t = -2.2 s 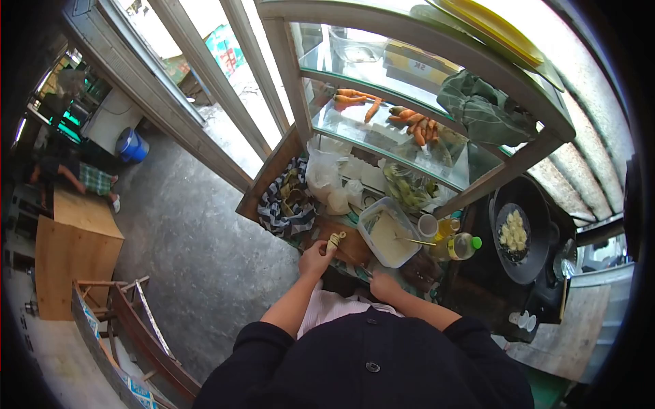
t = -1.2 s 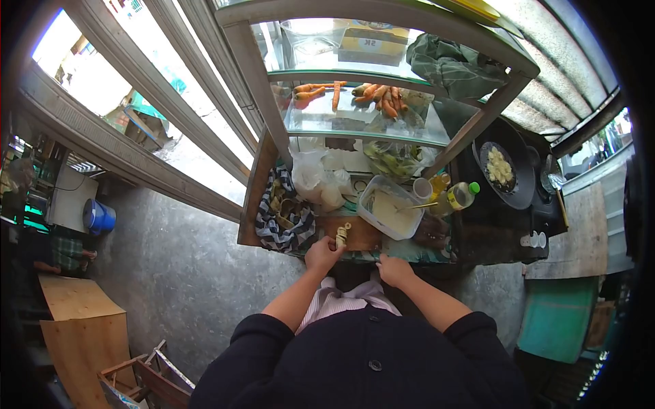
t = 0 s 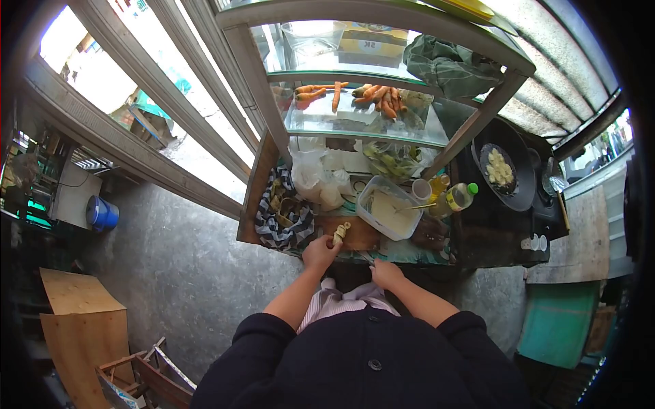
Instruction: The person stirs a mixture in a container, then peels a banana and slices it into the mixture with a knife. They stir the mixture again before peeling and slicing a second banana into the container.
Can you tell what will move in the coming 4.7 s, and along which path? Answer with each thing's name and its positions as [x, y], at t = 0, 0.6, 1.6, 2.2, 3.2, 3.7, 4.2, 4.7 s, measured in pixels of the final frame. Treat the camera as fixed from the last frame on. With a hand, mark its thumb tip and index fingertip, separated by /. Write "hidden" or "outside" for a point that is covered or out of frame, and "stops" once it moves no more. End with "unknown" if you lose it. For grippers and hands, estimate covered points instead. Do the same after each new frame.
banana peel strip: hidden hidden hidden hidden [331, 245] [331, 243] [330, 239] [285, 213]
left hand: [340, 243]/[332, 241] [339, 245]/[331, 240] [338, 246]/[331, 242] [338, 246]/[329, 242] [335, 247]/[328, 243] [336, 246]/[328, 241] [334, 242]/[328, 237] [287, 214]/[297, 213]

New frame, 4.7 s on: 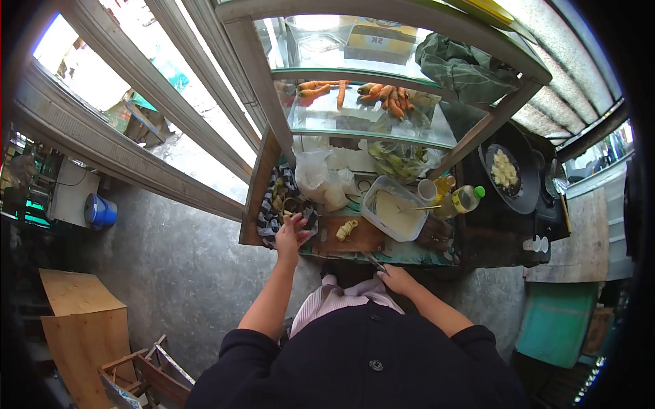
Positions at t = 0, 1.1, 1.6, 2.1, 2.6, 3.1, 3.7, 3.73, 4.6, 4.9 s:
kitchen knife: [375, 263] [390, 251] [411, 241] [400, 257] [426, 265] [474, 267] [490, 270] stops
peeled banana slices: [346, 230] [346, 221] [393, 209] stops
left hand: [291, 217]/[301, 214] [350, 221]/[348, 213] [371, 207]/[368, 197] [306, 159]/[306, 152] [419, 182]/[421, 168] [411, 156]/[405, 154] [407, 166]/[404, 159] [408, 167]/[404, 159] [399, 174]/[393, 168] [395, 160]/[391, 153]
right hand: [379, 274]/[384, 275] [392, 264]/[394, 262] [422, 263]/[423, 264] [407, 271]/[408, 270] [427, 285]/[423, 287] [473, 293]/[469, 293] [489, 287]/[484, 288] [488, 287]/[484, 288] [493, 279]/[487, 280] [489, 284]/[483, 286]

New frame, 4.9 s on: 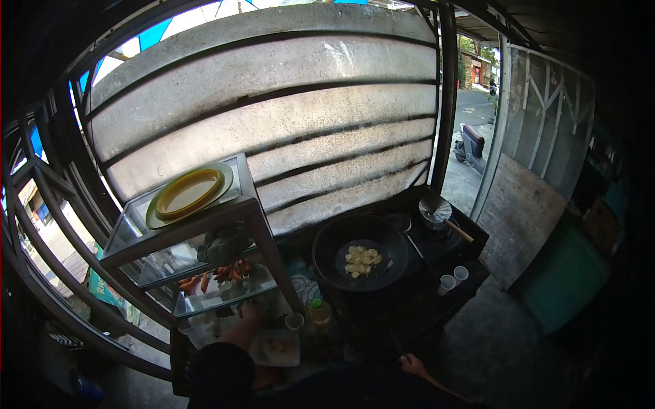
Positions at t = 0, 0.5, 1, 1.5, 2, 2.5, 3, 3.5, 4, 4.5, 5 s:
kitchen knife: [396, 344] [392, 348] [401, 355] [385, 342] [391, 346] [316, 353] [147, 373] [135, 386] [139, 389] [140, 386] [148, 385]
ripe yellow banana: hidden hidden hidden hidden hidden [223, 333] [164, 348] [148, 360] [142, 364] [147, 361] [159, 361]
left hand: [259, 311]/[256, 306] [252, 311]/[245, 308] [247, 309]/[242, 309] [249, 297]/[237, 300] [249, 297]/[240, 299] [212, 326]/[221, 323] [155, 342]/[164, 336] [139, 351]/[148, 351] [134, 361]/[141, 352] [139, 358]/[146, 351] [153, 356]/[159, 354]
right hand: [401, 357]/[401, 361] [396, 359]/[397, 361] [404, 366]/[404, 369] [393, 353]/[393, 356] [397, 360]/[397, 364] [321, 364]/[326, 362] [164, 379]/[154, 355] [151, 387]/[133, 368] [154, 389]/[135, 373] [155, 386]/[140, 370] [160, 383]/[146, 371]

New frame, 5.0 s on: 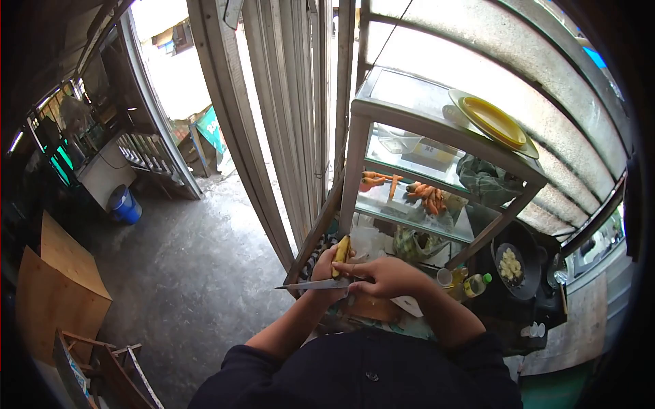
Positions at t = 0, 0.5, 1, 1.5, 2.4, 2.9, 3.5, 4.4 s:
kitchen knife: [322, 284] [311, 275] [319, 258] [322, 273] [362, 244] [392, 222] [390, 229] [457, 292]
ripe yellow banana: [341, 255] [337, 247] [347, 240] [350, 241] [350, 234] [360, 249] [355, 250] [392, 243]
left hand: [335, 245]/[350, 247] [328, 238]/[343, 237] [336, 229]/[352, 229] [349, 240]/[358, 236] [343, 236]/[347, 222] [347, 244]/[362, 233] [343, 240]/[360, 239] [400, 238]/[395, 237]
right hand: [352, 290]/[334, 265] [345, 291]/[329, 266] [344, 283]/[338, 258] [353, 291]/[347, 255] [377, 272]/[372, 244] [402, 247]/[386, 233] [403, 246]/[391, 229] [462, 305]/[452, 300]

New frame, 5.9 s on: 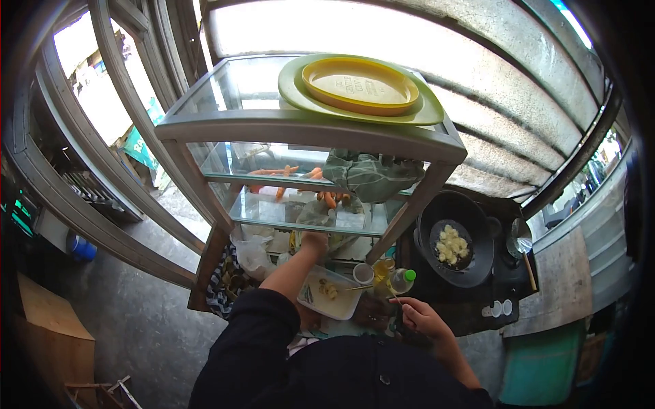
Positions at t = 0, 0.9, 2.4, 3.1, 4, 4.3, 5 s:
left hand: [325, 235]/[324, 225] [325, 242]/[328, 228] [330, 242]/[329, 234] [340, 239]/[336, 232] [329, 229]/[330, 230] [339, 237]/[339, 242] [349, 236]/[344, 224]
right hand: [403, 307]/[392, 302] [401, 314]/[396, 304] [358, 293]/[358, 285] [369, 318]/[368, 310] [363, 312]/[362, 304] [365, 313]/[364, 305] [372, 315]/[369, 309]

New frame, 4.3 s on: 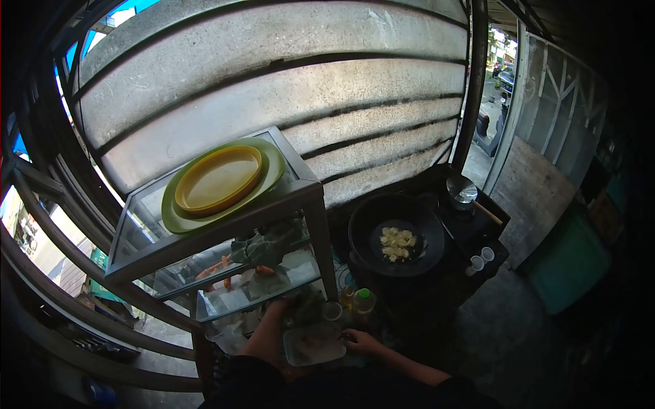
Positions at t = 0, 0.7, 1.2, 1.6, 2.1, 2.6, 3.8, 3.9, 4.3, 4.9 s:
kitchen knife: hidden hidden hidden hidden [207, 368] [186, 400] [189, 400] [188, 397] [186, 404] [172, 401]
green banana: hidden hidden hidden hidden [206, 340] [174, 360] [188, 372] [187, 371] [182, 376] [167, 379]
left hand: [294, 293]/[298, 297] [301, 288]/[293, 280] [301, 295]/[299, 298] [288, 308]/[284, 309] [199, 350]/[208, 333] [163, 364]/[168, 344] [182, 380]/[185, 352] [181, 379]/[184, 352] [177, 383]/[180, 360] [162, 389]/[164, 363]
right hand: [342, 344]/[340, 338] [350, 342]/[347, 338] [334, 343]/[333, 336] [328, 332]/[322, 335] [233, 370]/[215, 340] [207, 401]/[183, 369] outside/[196, 382] [218, 408]/[196, 380] outside/[190, 384] [202, 408]/[177, 397]

